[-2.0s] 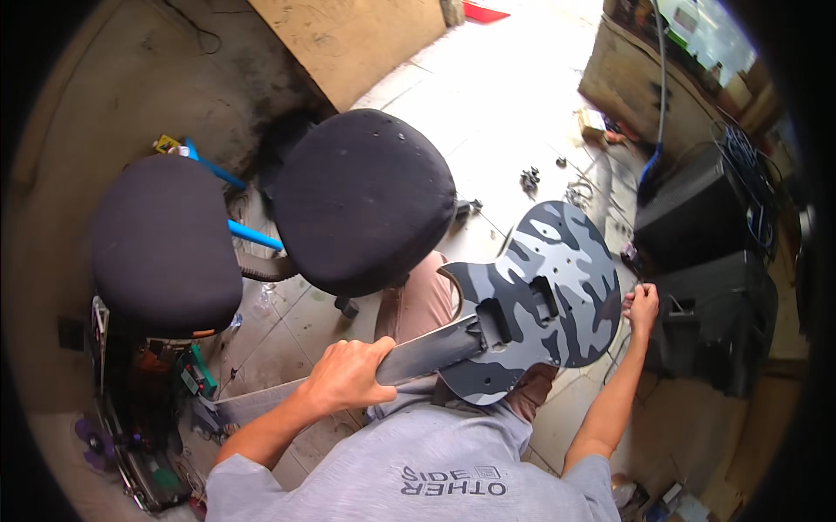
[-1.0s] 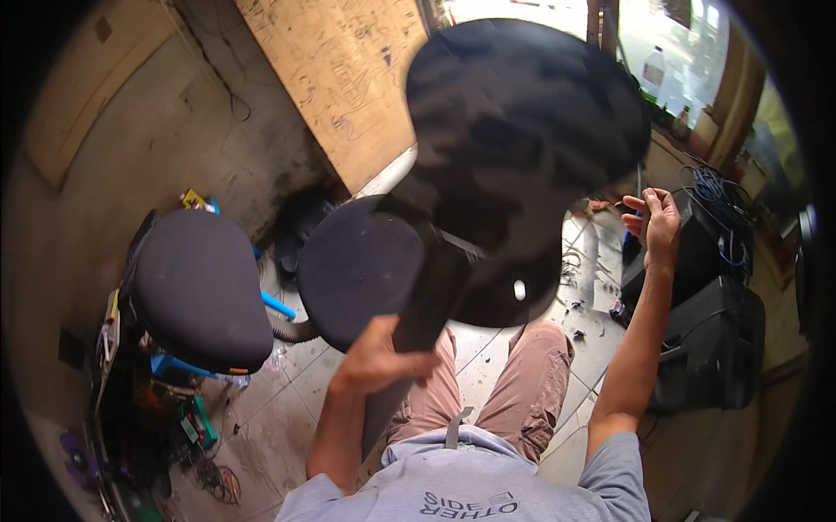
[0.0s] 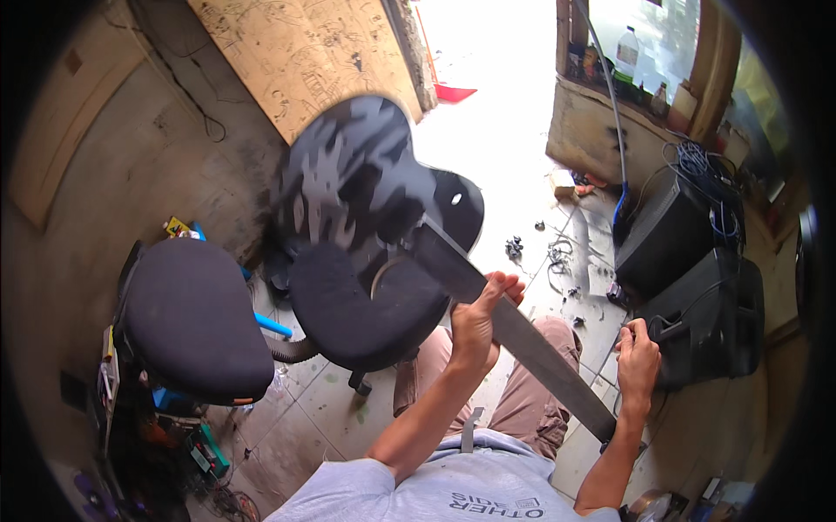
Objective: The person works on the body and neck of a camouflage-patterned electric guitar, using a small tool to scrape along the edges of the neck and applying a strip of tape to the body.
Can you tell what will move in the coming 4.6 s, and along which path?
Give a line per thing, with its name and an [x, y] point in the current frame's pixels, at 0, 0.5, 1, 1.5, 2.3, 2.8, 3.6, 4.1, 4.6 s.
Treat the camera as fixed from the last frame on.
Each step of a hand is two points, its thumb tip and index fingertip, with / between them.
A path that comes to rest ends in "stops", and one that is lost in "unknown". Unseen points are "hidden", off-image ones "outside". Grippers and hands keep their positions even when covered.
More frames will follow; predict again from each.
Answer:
camouflage electric guitar: [400, 224] [411, 285] [414, 288] [408, 294] [407, 301] [405, 301] [404, 300] [400, 303] [395, 304]
small metal scraper blade: [609, 315] [602, 338] [529, 293] [471, 253] [481, 294] [468, 309] [468, 309] [465, 308] [468, 294]
left hand: [495, 275]/[501, 275] [492, 326]/[492, 323] [459, 366]/[463, 368] [355, 316]/[349, 322] [361, 318]/[357, 325] [357, 318]/[356, 327] stops
right hand: [627, 329]/[628, 332] [600, 343]/[602, 344] [528, 302]/[527, 296] [475, 255]/[474, 253] [487, 301]/[486, 298] [481, 318]/[476, 310] [476, 315]/[475, 311] [472, 312]/[473, 308] [475, 301]/[475, 295]

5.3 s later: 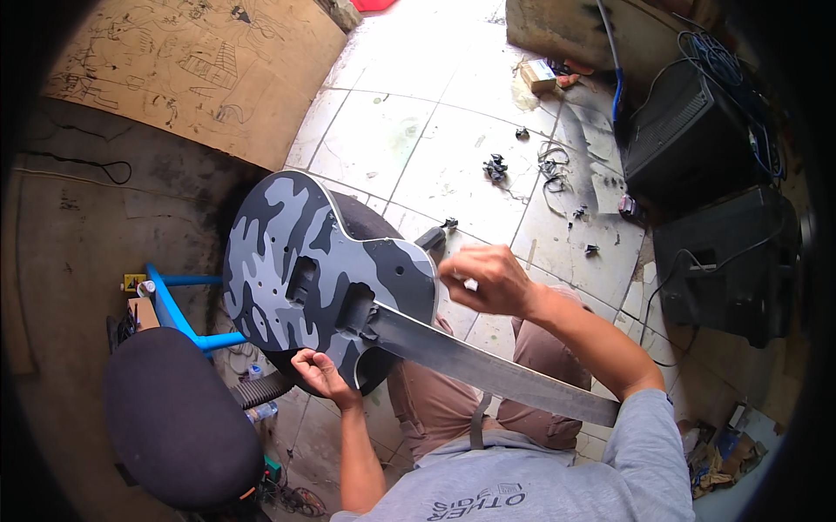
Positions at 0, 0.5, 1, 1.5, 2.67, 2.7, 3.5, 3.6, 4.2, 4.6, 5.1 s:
small metal scraper blade: [438, 270] [439, 287] [436, 269] [431, 252] [435, 276] [434, 271] [437, 286] [437, 303] [435, 309] stops
right hand: [448, 282]/[445, 277] [450, 291]/[448, 289] [452, 275]/[443, 270] [450, 256]/[441, 252] [451, 267]/[445, 265] [450, 267]/[445, 264] [450, 296]/[452, 288] [452, 310]/[449, 302] [455, 312]/[448, 299] [453, 322]/[443, 308] [452, 312]/[443, 305]

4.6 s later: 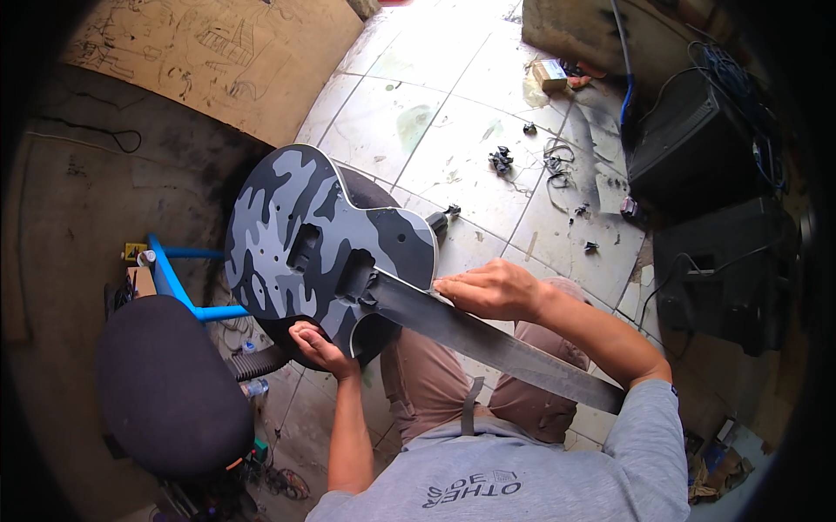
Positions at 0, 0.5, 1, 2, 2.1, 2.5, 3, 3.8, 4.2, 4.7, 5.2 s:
small metal scraper blade: [432, 290] [435, 291] [435, 287] [441, 291] [448, 293] [442, 291] [441, 288] [438, 287] [437, 275] [441, 217] [438, 264]
right hand: [450, 300]/[442, 284] [450, 289]/[442, 281] [454, 293]/[443, 283] [475, 305]/[474, 295] [471, 301]/[473, 291] [476, 302]/[471, 293] [474, 296]/[470, 290] [468, 293]/[468, 290] [458, 278]/[460, 272] [458, 229]/[457, 228] [459, 273]/[464, 269]

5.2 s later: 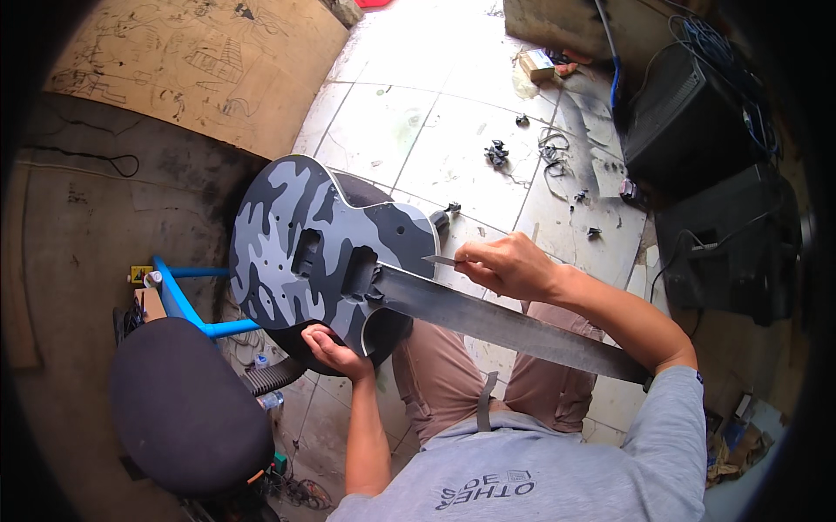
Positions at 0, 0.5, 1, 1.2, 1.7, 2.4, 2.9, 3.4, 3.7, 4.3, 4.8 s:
camouflage electric guitar: [359, 271] [355, 272] [351, 277] [352, 275] [367, 278] [366, 274] [358, 272] [372, 261] [379, 262] [399, 247] [370, 268]
small metal scraper blade: [440, 260] [449, 257] [508, 265] [528, 264] [569, 280] [609, 278] [604, 285] [612, 289] [617, 288] [623, 279] [620, 288]
left hand: [311, 334]/[328, 339] [307, 333]/[325, 339] [301, 343]/[320, 342] [301, 341]/[319, 337] [446, 329]/[444, 283] [451, 264]/[458, 221] [348, 198]/[327, 180] [326, 185]/[315, 163] [315, 174]/[310, 153] [238, 212]/[235, 199] [300, 306]/[274, 291]
right hand: [461, 267]/[466, 263] [465, 267]/[470, 260] [524, 282]/[530, 276] [539, 282]/[546, 278] [567, 299]/[575, 295] [599, 295]/[602, 299] [598, 298]/[599, 302] [604, 302]/[607, 309] [607, 298]/[610, 307] [613, 291]/[616, 300] [611, 296]/[616, 303]

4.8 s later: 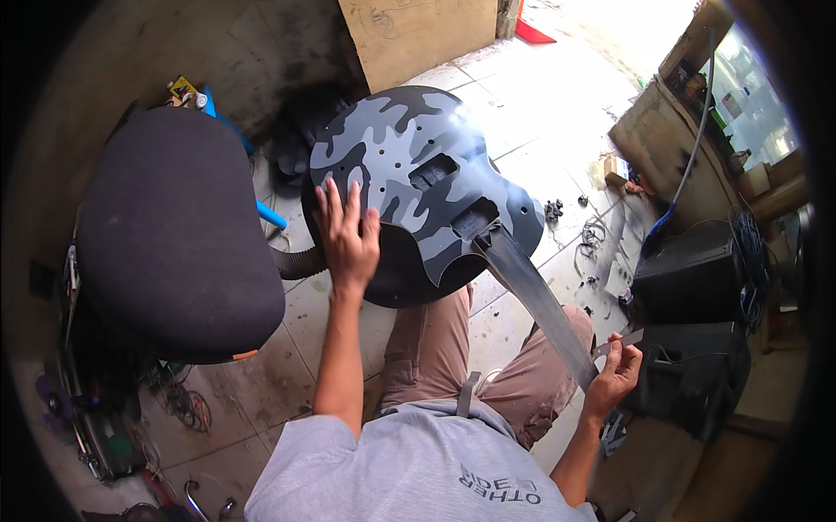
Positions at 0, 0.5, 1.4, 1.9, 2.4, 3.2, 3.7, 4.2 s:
small metal scraper blade: [624, 341] [471, 294] [443, 283] [444, 278] [455, 270] [475, 272] [467, 272] [475, 278]
left hand: [373, 210]/[355, 182] [353, 226]/[353, 205] [335, 191]/[316, 173] stops
right hand: [616, 343]/[616, 350] [470, 316]/[476, 303] [450, 294]/[453, 294] [447, 292]/[451, 290] [454, 286]/[459, 286] [466, 286]/[472, 289] [464, 287]/[470, 288] [469, 292]/[476, 291]

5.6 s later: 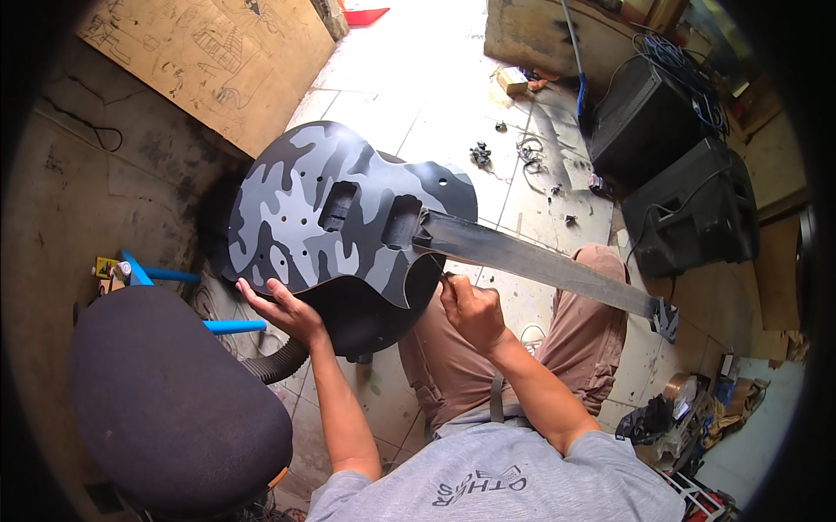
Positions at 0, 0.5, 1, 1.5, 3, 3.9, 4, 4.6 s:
small metal scraper blade: [440, 269] [448, 273] [449, 272] [432, 269] [415, 296] [413, 284] [412, 282] [411, 292]
right hand: [445, 285]/[451, 286] [450, 282]/[456, 285] [451, 285]/[458, 287] [440, 285]/[444, 286] [445, 302]/[444, 301] [444, 295]/[439, 292] stops

